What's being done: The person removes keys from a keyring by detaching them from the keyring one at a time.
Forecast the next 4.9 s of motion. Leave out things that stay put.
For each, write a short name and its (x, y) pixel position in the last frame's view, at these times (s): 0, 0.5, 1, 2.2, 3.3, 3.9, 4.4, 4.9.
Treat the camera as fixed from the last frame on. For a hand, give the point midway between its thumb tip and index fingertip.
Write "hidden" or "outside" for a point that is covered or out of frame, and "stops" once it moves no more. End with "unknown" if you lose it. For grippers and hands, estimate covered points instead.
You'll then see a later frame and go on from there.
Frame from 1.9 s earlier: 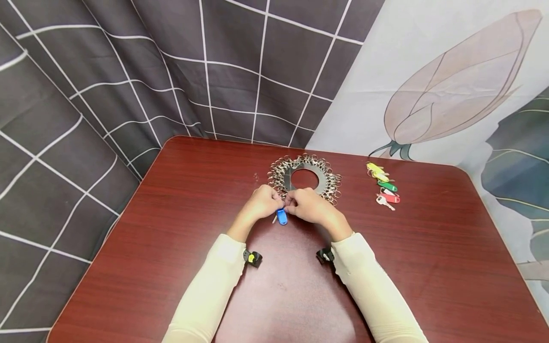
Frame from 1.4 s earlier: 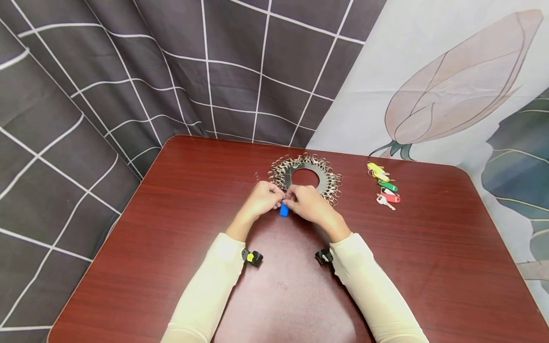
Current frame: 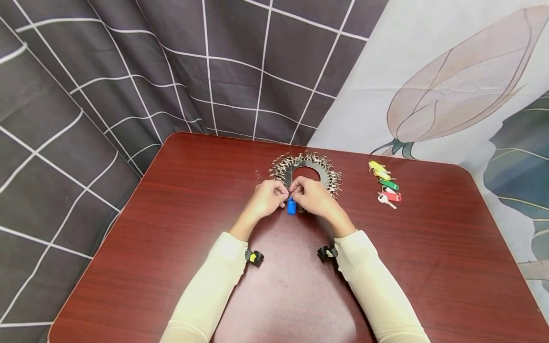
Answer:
key with blue tag: (292, 206) (298, 205) (296, 202) (294, 193) (298, 188) stops

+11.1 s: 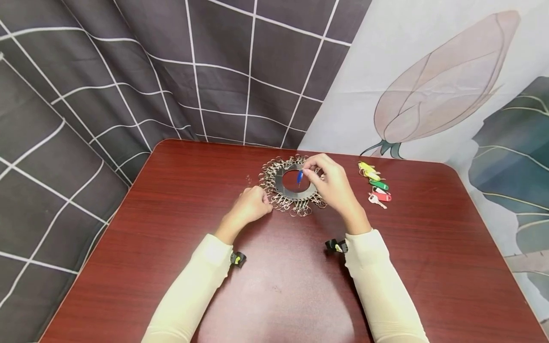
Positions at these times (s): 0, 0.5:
key with blue tag: (300, 177) (335, 170)
right hand: (308, 169) (343, 160)

